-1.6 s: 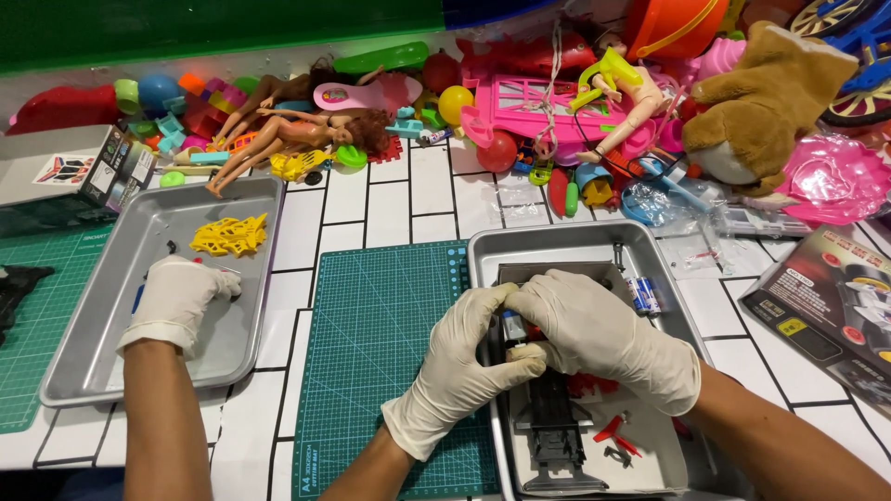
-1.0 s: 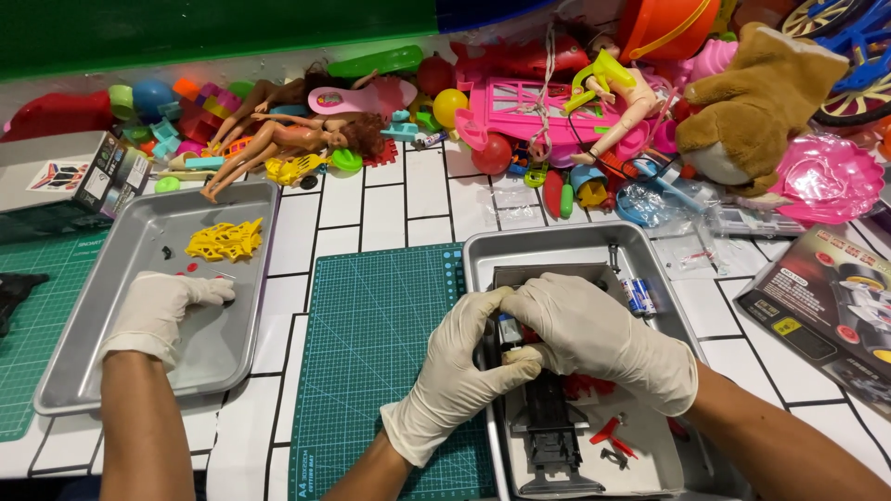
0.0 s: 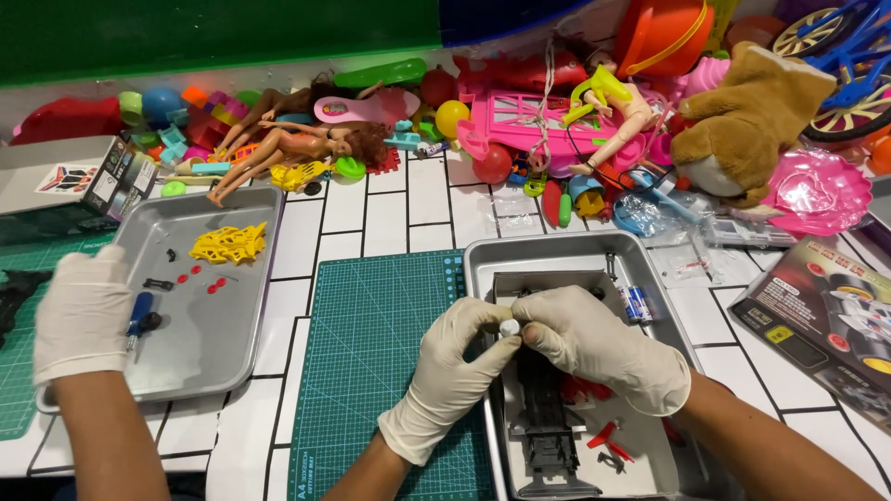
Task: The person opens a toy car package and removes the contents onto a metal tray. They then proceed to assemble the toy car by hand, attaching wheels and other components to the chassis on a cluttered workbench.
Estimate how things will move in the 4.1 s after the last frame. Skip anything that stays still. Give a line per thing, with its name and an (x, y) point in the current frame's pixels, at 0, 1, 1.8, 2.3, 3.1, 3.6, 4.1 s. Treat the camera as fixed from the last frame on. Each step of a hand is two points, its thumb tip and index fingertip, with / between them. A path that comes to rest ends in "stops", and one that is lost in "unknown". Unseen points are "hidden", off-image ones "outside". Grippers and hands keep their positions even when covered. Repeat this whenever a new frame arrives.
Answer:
small silver toy motor: (510, 328) (504, 308) (507, 299) (504, 303) (497, 334) (497, 341) (497, 346)
left hand: (518, 332)/(514, 325) (489, 311)/(494, 307) (491, 307)/(488, 301) (484, 305)/(486, 278) (493, 330)/(512, 280) (492, 336)/(519, 303) (487, 341)/(523, 312)
right hand: (532, 336)/(489, 319) (510, 316)/(498, 291) (513, 306)/(500, 284) (512, 304)/(500, 286) (503, 338)/(491, 315) (524, 346)/(484, 330) (523, 349)/(483, 338)

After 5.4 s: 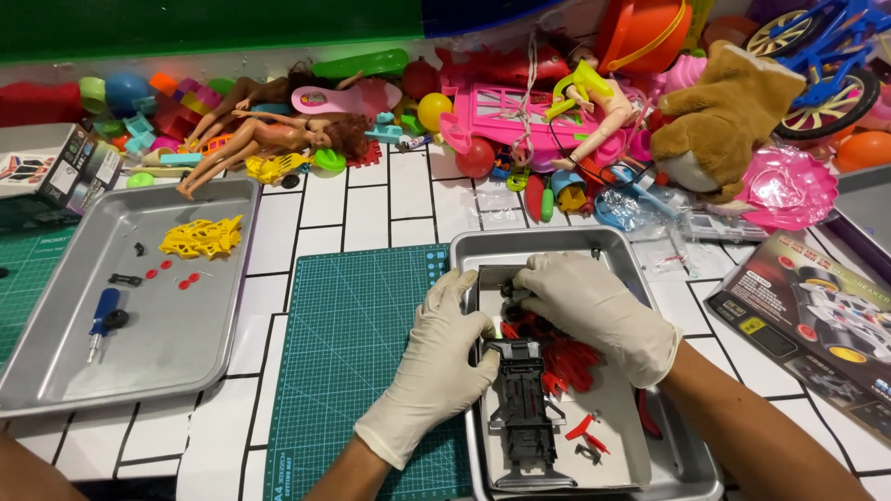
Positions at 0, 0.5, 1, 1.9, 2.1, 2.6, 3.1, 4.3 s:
black toy car chassis: (523, 409) (523, 409) (523, 409) (523, 409) (532, 404) (538, 401) (519, 369) (459, 283)
left hand: (494, 351)/(484, 347) (500, 348)/(500, 331) (500, 351)/(500, 336) (501, 354)/(499, 341) (504, 354)/(504, 340) (509, 346)/(514, 334) (478, 316)/(484, 302) (415, 306)/(404, 251)
right hand: (521, 301)/(532, 295) (522, 293)/(516, 282) (522, 302)/(535, 298) (531, 299)/(538, 292) (531, 295)/(520, 273) (538, 284)/(525, 272) (539, 276)/(524, 252) (528, 256)/(513, 259)

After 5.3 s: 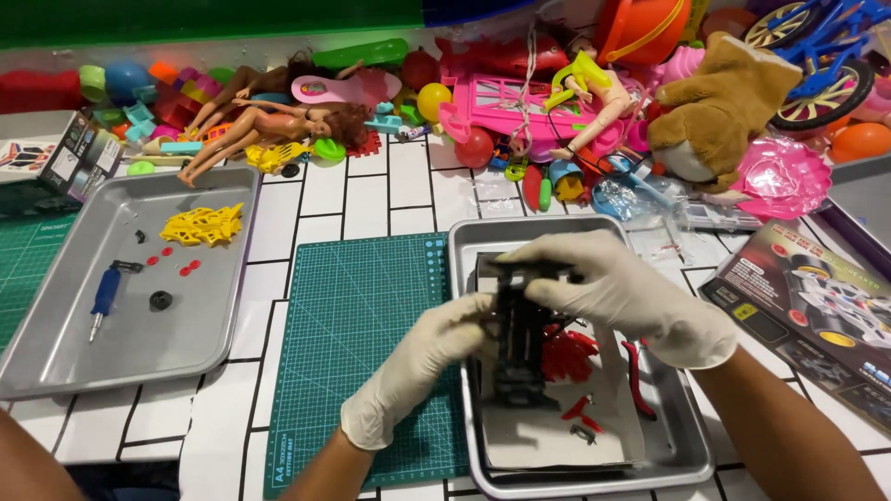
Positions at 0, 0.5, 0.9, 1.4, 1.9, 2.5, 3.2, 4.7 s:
black toy car chassis: (521, 331) (443, 282) (464, 300) (468, 307) (481, 317) (496, 339) (491, 330) (495, 328)
left hand: (485, 329)/(517, 300) (431, 267)/(435, 243) (453, 280)/(457, 248) (461, 286)/(466, 262) (493, 310)/(461, 255) (510, 319)/(498, 306) (481, 302)/(487, 306) (494, 320)/(474, 253)
right hand: (522, 290)/(495, 263) (556, 378)/(540, 356) (546, 386)/(539, 372) (533, 376)/(539, 372) (514, 268)/(497, 262) (507, 304)/(503, 297) (506, 292)/(504, 285) (499, 293)/(499, 287)

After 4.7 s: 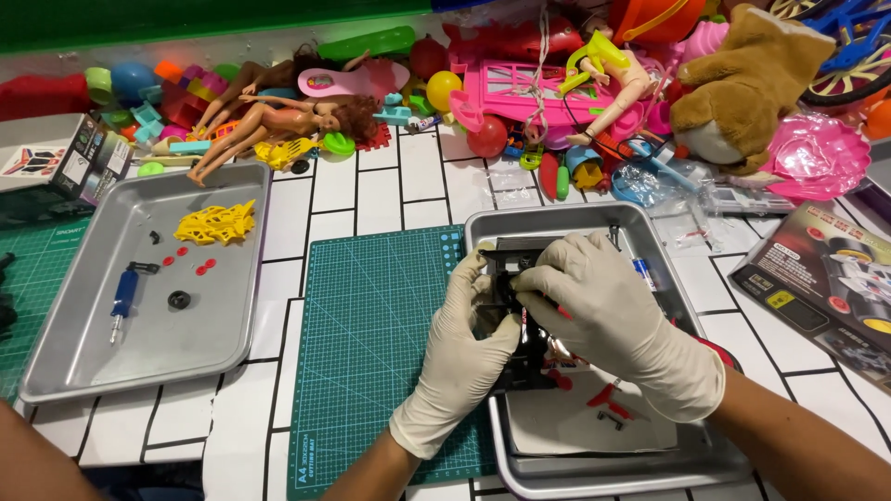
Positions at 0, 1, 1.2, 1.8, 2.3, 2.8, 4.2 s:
black toy car chassis: (518, 323) (513, 324) (513, 323) (513, 323) (492, 299) (482, 296) (495, 319)
left hand: (516, 314)/(493, 245) (514, 307)/(498, 260) (510, 310)/(497, 259) (508, 303)/(497, 256) (483, 285)/(455, 244) (479, 288)/(444, 238) (499, 294)/(498, 294)
right hand: (521, 286)/(521, 279) (539, 279)/(518, 271) (543, 287)/(515, 280) (546, 279)/(512, 268) (590, 380)/(585, 369) (618, 373)/(608, 360) (510, 285)/(502, 278)

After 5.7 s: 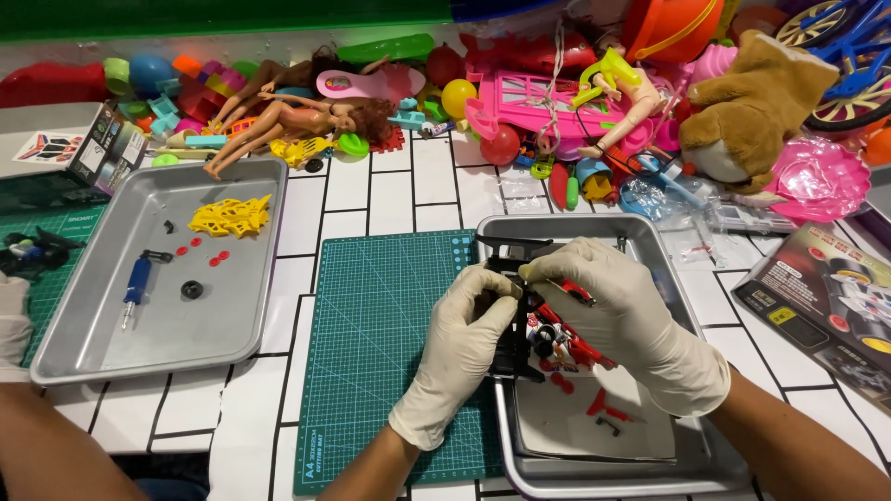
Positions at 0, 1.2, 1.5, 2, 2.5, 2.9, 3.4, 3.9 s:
left hand: (513, 299)/(516, 296) (504, 315)/(511, 237) (513, 323)/(520, 247) (517, 318)/(521, 247) (505, 309)/(498, 235) (506, 308)/(499, 236) (514, 312)/(511, 240) (518, 311)/(513, 241)
right hand: (535, 278)/(524, 275) (544, 278)/(548, 288) (543, 278)/(553, 290) (544, 282)/(537, 280) (545, 283)/(527, 262) (539, 282)/(525, 272) (540, 299)/(531, 276) (538, 292)/(532, 272)

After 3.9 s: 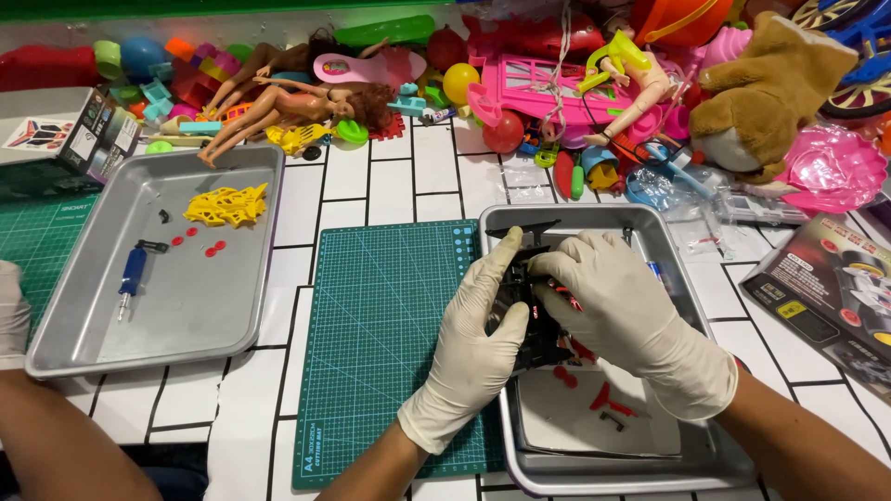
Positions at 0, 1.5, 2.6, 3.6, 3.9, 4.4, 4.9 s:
small silver toy motor: hidden (555, 268) (542, 288) (542, 288) (542, 288) (542, 288) hidden
black toy car chassis: (532, 302) (511, 295) (509, 312) stops
left hand: (522, 305)/(517, 232) (502, 291)/(488, 231) (511, 300)/(510, 250) (510, 302)/(513, 249) (498, 304)/(513, 250) (503, 299)/(514, 249) (501, 304)/(509, 243)
right hand: (543, 284)/(537, 264) (555, 281)/(562, 257) (547, 295)/(541, 262) (562, 277)/(559, 260) (568, 278)/(557, 255) (562, 276)/(558, 252) (577, 275)/(560, 267)

